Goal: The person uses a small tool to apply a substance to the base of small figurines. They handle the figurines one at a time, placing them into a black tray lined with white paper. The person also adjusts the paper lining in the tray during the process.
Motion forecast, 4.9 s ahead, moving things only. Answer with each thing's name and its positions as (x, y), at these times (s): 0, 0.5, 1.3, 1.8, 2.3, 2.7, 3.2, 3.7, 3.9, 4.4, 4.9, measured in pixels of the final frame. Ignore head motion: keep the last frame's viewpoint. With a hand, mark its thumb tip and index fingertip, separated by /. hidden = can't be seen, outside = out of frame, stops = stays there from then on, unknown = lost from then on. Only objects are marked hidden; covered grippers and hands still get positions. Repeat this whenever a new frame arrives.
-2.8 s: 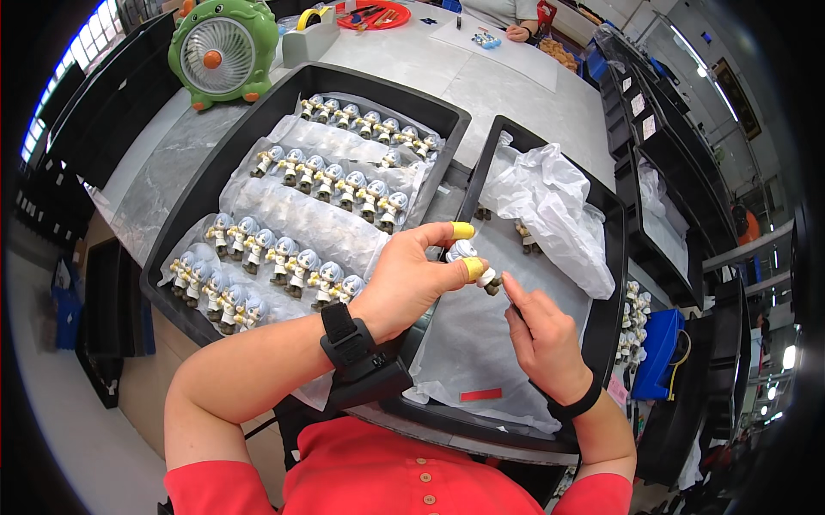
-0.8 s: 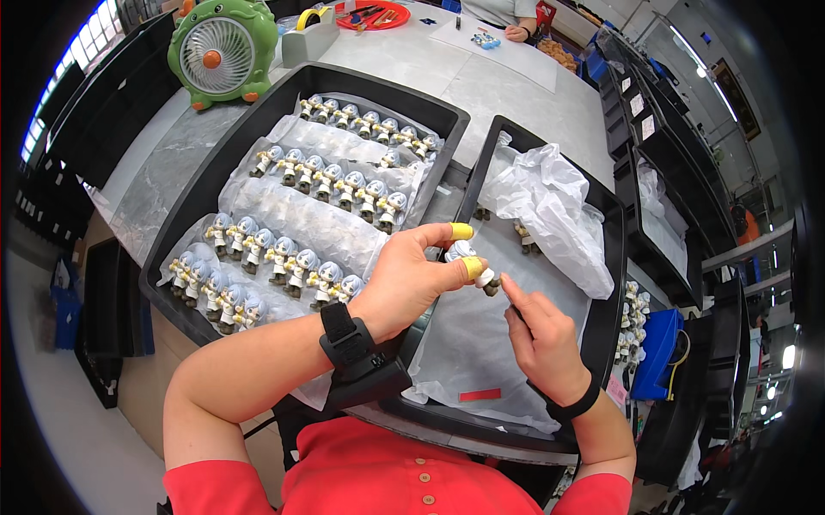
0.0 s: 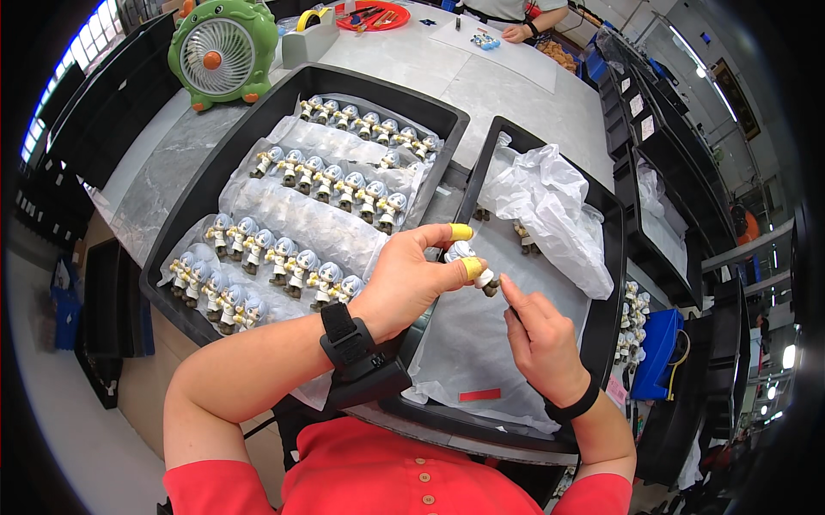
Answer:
small white and gold figurine with pale blue hair: (472, 268) (472, 268) (472, 268) (493, 277) (496, 278) (492, 286) (479, 277) (466, 266) (465, 269) stops
black craft knife: (517, 314) (517, 314) (518, 314) (550, 311) (558, 312) (559, 304) (541, 307) (528, 326) (521, 320) hidden hidden
left hand: (478, 264)/(467, 235) (479, 265)/(467, 236) (478, 264)/(467, 237) (486, 283)/(489, 244) (485, 288)/(495, 243) (489, 301)/(499, 262) (486, 274)/(490, 263) (483, 280)/(480, 251) (484, 286)/(477, 257) stops
right hand: (513, 318)/(505, 277) (512, 318)/(505, 277) (510, 319)/(505, 277) (521, 297)/(519, 290) (529, 298)/(522, 290) (532, 293)/(524, 285) (522, 306)/(506, 280) (513, 323)/(510, 276) stops

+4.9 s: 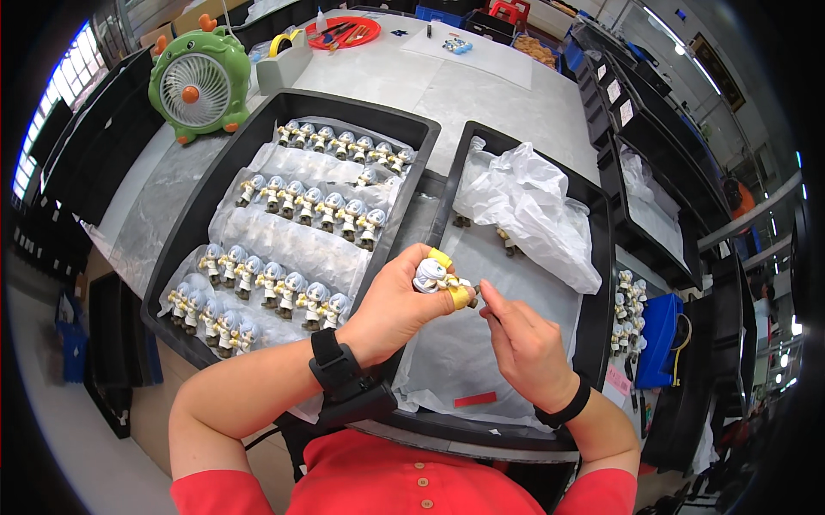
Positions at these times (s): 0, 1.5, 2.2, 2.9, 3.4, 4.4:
small white and gold figurine with pale blue hair: (442, 282) hidden (450, 290) (451, 269) (467, 285) (467, 285)
black craft knife: hidden hidden (517, 307) (458, 368) stops
right hand: (495, 321)/(486, 282) (491, 319)/(483, 282) (493, 296)/(486, 293) (476, 311)/(490, 276) (487, 308)/(502, 277) (477, 312)/(475, 276)

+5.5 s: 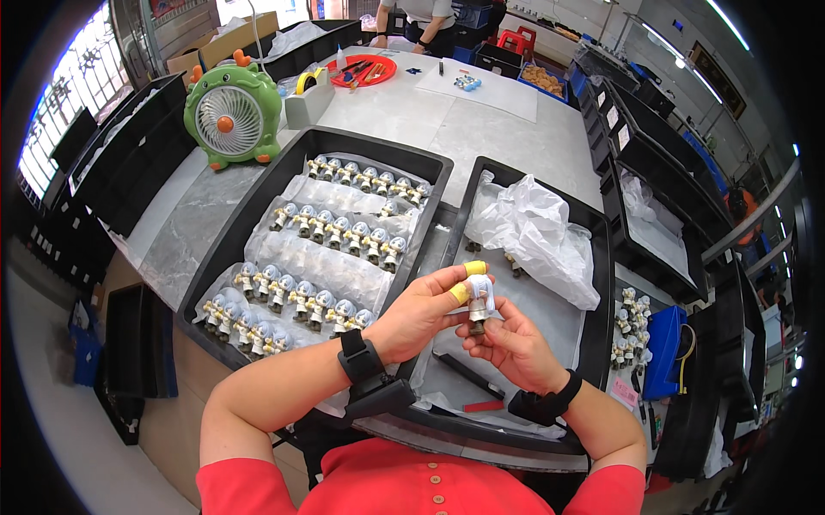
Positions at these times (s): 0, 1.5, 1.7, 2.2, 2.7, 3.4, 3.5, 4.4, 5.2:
small white and gold figurine with pale blue hair: (480, 304) (490, 303) (489, 299) (487, 289) (482, 294) (490, 279) (468, 258) (306, 350) (309, 357)
left hand: (470, 286)/(485, 268) (475, 295)/(492, 282) (474, 291)/(489, 278) (469, 285)/(479, 261) (469, 286)/(479, 259) (484, 283)/(484, 248) (466, 257)/(462, 226) (302, 353)/(314, 333) (275, 336)/(294, 320)
right hand: (490, 320)/(474, 299) (495, 314)/(504, 295) (496, 314)/(504, 297) (498, 312)/(498, 299) (506, 306)/(491, 305) (500, 317)/(496, 293) (502, 308)/(497, 287) (501, 312)/(494, 296) unknown

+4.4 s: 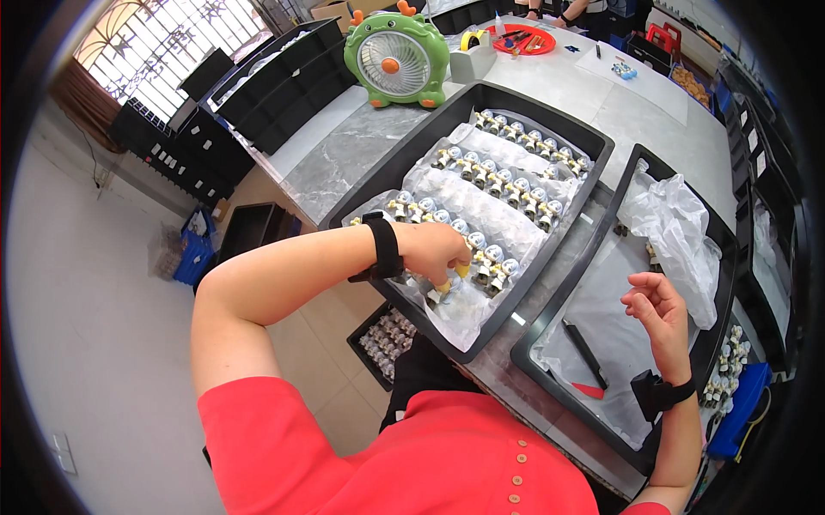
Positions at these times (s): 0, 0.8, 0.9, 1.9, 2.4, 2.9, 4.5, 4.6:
small white and gold figurine with pale blue hair: (654, 256) (654, 256) (654, 256) (654, 256) (654, 256) (654, 256) (634, 270) (635, 269)
left hand: (438, 287)/(454, 272) (417, 264)/(438, 255) (412, 258)/(433, 255) (416, 228)/(441, 229) (382, 240)/(412, 239) (543, 280)/(569, 271) (628, 295)/(635, 242) (628, 296)/(634, 241)

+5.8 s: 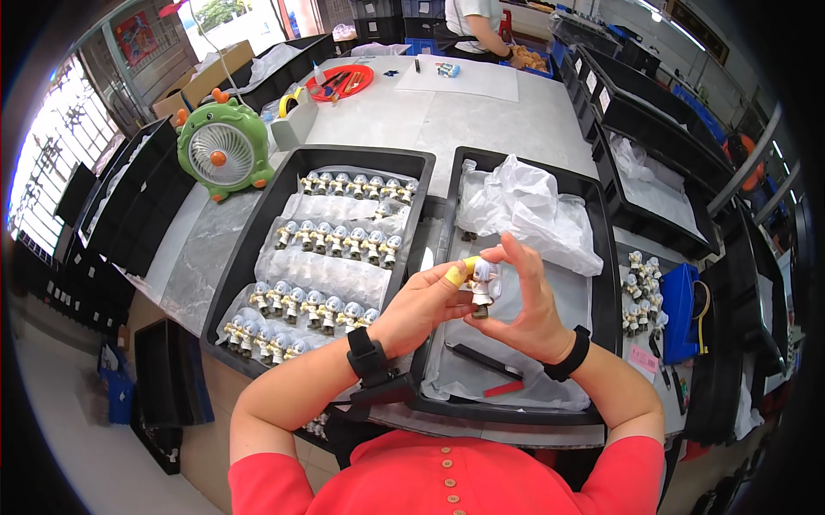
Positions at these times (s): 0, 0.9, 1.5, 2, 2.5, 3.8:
black craft knife: (485, 360) (485, 360) (485, 360) (485, 361) (524, 266) hidden
small white and gold figurine with pale blue hair: (482, 287) (469, 293) (470, 287) (432, 263) (459, 287) (460, 297)
left hand: (461, 268)/(481, 268) (448, 254)/(491, 266) (445, 253)/(489, 266) (411, 237)/(450, 241) (444, 255)/(481, 266) (453, 266)/(483, 275)
right hand: (476, 315)/(503, 235) (465, 327)/(474, 255) (468, 327)/(455, 305) (475, 340)/(482, 329) (511, 280)/(512, 264) (496, 307)/(474, 275)

